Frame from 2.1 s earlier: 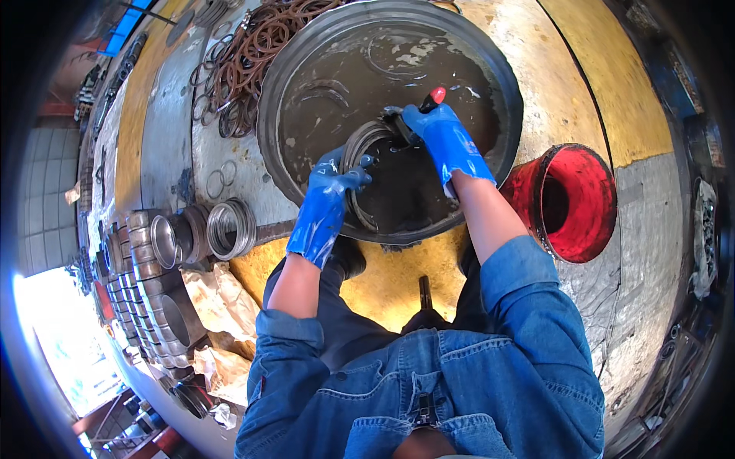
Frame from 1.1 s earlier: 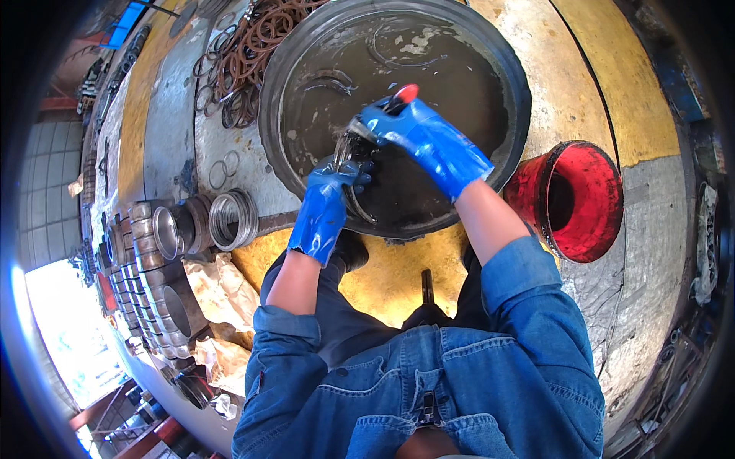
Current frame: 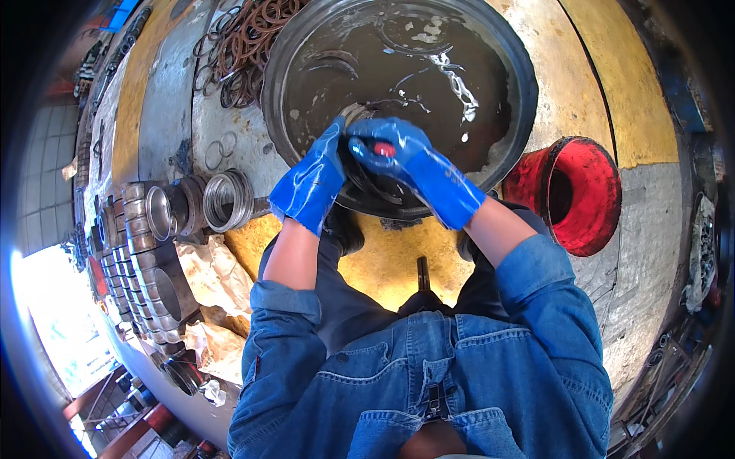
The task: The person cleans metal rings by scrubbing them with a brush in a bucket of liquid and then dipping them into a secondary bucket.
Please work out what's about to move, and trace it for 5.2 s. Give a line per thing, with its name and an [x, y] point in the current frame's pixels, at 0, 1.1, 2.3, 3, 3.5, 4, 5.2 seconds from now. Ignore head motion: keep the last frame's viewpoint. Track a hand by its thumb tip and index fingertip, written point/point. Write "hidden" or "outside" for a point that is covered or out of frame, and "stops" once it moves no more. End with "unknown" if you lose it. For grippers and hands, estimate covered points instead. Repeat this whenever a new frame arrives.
black brush with red-tipped handle: [373, 147] [403, 108] [478, 85] [416, 88] [406, 87] [467, 83] [380, 101]
bunch of steel rings: [370, 149] [374, 146] [407, 116] [379, 145] [378, 147] [406, 122] [367, 149]
left hand: [342, 121]/[361, 121] [363, 139]/[370, 130] [394, 137]/[401, 132] [361, 135]/[366, 132] [365, 139]/[368, 129] [399, 131]/[406, 124] [362, 145]/[363, 130]
right hand: [357, 150]/[352, 136] [388, 110]/[388, 114] [473, 82]/[473, 86] [403, 85]/[403, 94] [389, 91]/[391, 91] [457, 74]/[461, 81] [368, 105]/[367, 102]

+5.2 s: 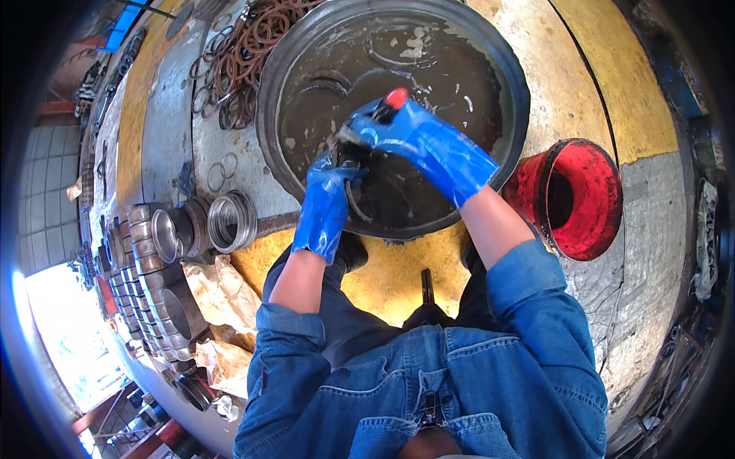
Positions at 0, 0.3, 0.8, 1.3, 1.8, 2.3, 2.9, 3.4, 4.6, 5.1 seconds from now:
black brush with red-tipped handle: [371, 120] [427, 109] [466, 94] [386, 105] [393, 100] [455, 97] [388, 110] [404, 98] [432, 97] [422, 101]
bunch of steel rings: [363, 169] [373, 162] [388, 150] [362, 168] [366, 164] [393, 153] [364, 169] [373, 162] [379, 164] [370, 162]
left hand: [358, 165]/[357, 150] [364, 157]/[367, 149] [374, 147]/[386, 144] [351, 158]/[354, 148] [359, 154]/[359, 142] [393, 149]/[399, 147] [349, 157]/[356, 156] [358, 155]/[364, 148] [363, 162]/[371, 153] [357, 164]/[362, 153]
right hand: [359, 127]/[359, 122] [417, 108]/[426, 105] [453, 88]/[453, 90] [369, 110]/[375, 118] [378, 108]/[382, 108] [444, 90]/[450, 94] [371, 118]/[366, 114] [382, 98]/[384, 102] [427, 90]/[419, 90] [408, 95]/[410, 100]

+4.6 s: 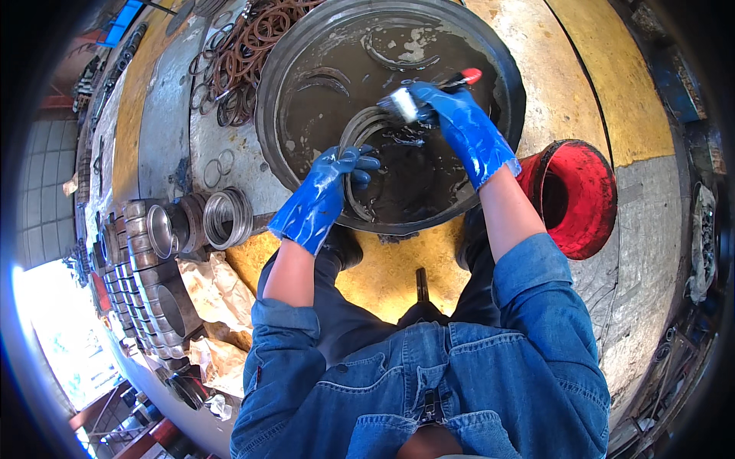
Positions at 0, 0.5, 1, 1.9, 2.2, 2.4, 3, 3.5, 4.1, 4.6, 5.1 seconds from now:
black brush with red-tipped handle: [428, 95] [418, 100] [415, 104] [439, 108] [473, 92] [460, 92] [412, 97] [429, 105] [454, 91] [414, 101] [417, 103]
bunch of steel rings: [374, 161] [365, 159] [364, 158] [384, 156] [403, 129] [378, 161] [366, 159] [375, 157] [373, 163] [364, 160] [367, 156]
left hand: [359, 159]/[366, 150] [353, 161]/[358, 151] [355, 159]/[359, 151] [376, 146]/[381, 141] [392, 156]/[395, 148] [364, 143]/[372, 142] [356, 155]/[358, 145] [368, 147]/[372, 147] [347, 139]/[363, 142] [346, 150]/[350, 145] [355, 148]/[358, 143]
right hand: [423, 88]/[415, 88] [404, 94]/[406, 99] [400, 103]/[409, 108] [428, 105]/[436, 106] [459, 87]/[459, 91] [441, 84]/[435, 86] [393, 97]/[396, 105] [421, 104]/[427, 107] [451, 84]/[443, 85] [382, 102]/[382, 104] [403, 102]/[413, 106]

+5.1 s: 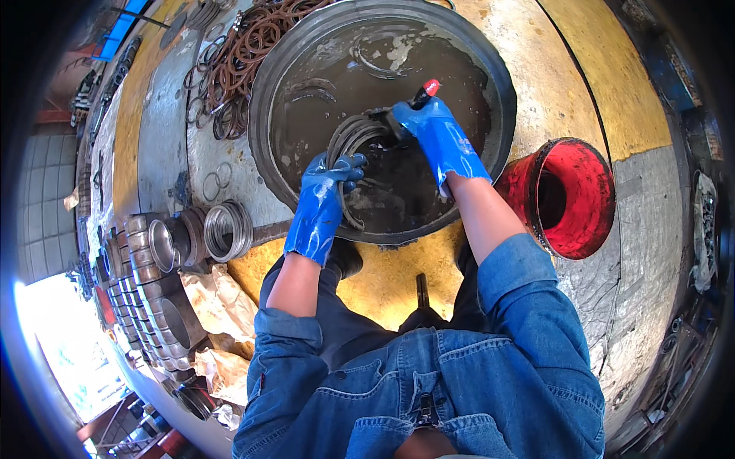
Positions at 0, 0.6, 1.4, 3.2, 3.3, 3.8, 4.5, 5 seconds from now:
black brush with red-tipped handle: [410, 110] [461, 98] [363, 123] [380, 112] [403, 113] [462, 94] [411, 110] [408, 108]
bunch of steel rings: [362, 165] [376, 157] [352, 177] [356, 171] [359, 169] [385, 123] [359, 168] [362, 162]
left hand: [349, 159]/[353, 152] [367, 156]/[375, 153] [343, 168]/[344, 158] [346, 165]/[351, 157] [349, 165]/[354, 158] [379, 156]/[385, 145] [342, 162]/[346, 157] [352, 162]/[356, 154]
right hand: [395, 109]/[406, 113] [449, 91]/[447, 93] [354, 124]/[350, 125] [366, 117]/[371, 122] [390, 115]/[395, 120] [453, 93]/[456, 95] [399, 106]/[404, 112] [391, 109]/[395, 110]

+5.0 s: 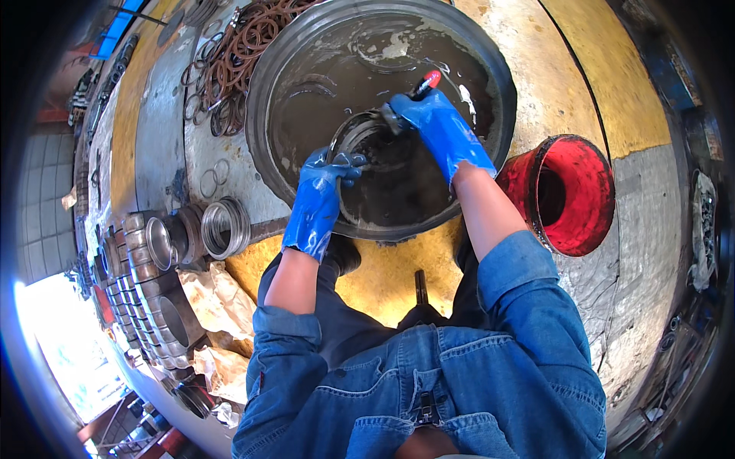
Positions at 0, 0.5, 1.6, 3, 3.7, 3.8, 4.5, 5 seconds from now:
black brush with red-tipped handle: [407, 104] [464, 91] [374, 106] [403, 107] [431, 89] [420, 88] [376, 123] [401, 125]
bunch of steel rings: [359, 158] [378, 116] [354, 168] [356, 164] [347, 135] [343, 125] [350, 115] [354, 123]
left hand: [350, 158]/[354, 150] [388, 153]/[391, 142] [351, 161]/[351, 150] [342, 159]/[346, 152] [327, 143]/[343, 141] [321, 136]/[339, 133] [313, 134]/[332, 129] [335, 130]/[355, 123]
right hand: [390, 105]/[393, 106] [457, 91]/[459, 96] [363, 110]/[366, 110] [393, 103]/[397, 112] [416, 91]/[422, 93] [399, 94]/[399, 90] [366, 135]/[375, 134] [384, 122]/[386, 134]

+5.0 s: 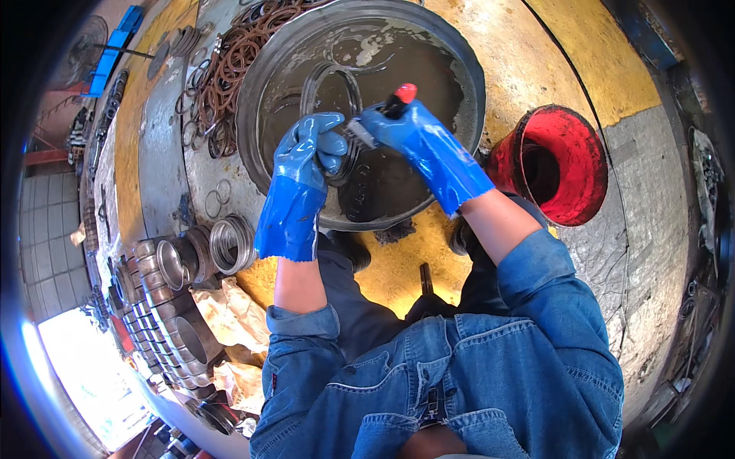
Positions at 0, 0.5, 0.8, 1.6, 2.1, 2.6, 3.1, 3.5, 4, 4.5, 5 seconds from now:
black brush with red-tipped handle: [378, 118] [411, 164] [410, 159] [394, 159] [392, 162] [392, 164] [394, 163] [411, 160] [429, 156] [459, 164] [461, 168]
bunch of steel rings: [332, 122] [334, 136] [351, 176] [350, 179] [345, 168] [335, 138] [312, 114] [211, 138] [225, 277] [198, 266] [222, 253]
left hand: [315, 129]/[334, 122] [319, 148]/[344, 137] [339, 164]/[362, 155] [326, 186]/[344, 164] [318, 146]/[336, 131] [298, 102]/[324, 95] [277, 83]/[298, 76] [146, 145]/[162, 123] [200, 258]/[209, 250] [201, 266]/[204, 262] [226, 247]/[225, 248]
right hand: [361, 117]/[366, 128] [406, 162]/[407, 149] [403, 161]/[409, 155] [400, 163]/[397, 157] [401, 166]/[397, 160] [399, 165]/[397, 161] [399, 165]/[397, 160] [401, 161]/[406, 155] [415, 159]/[421, 151] [440, 167]/[440, 157] [445, 167]/[444, 161]

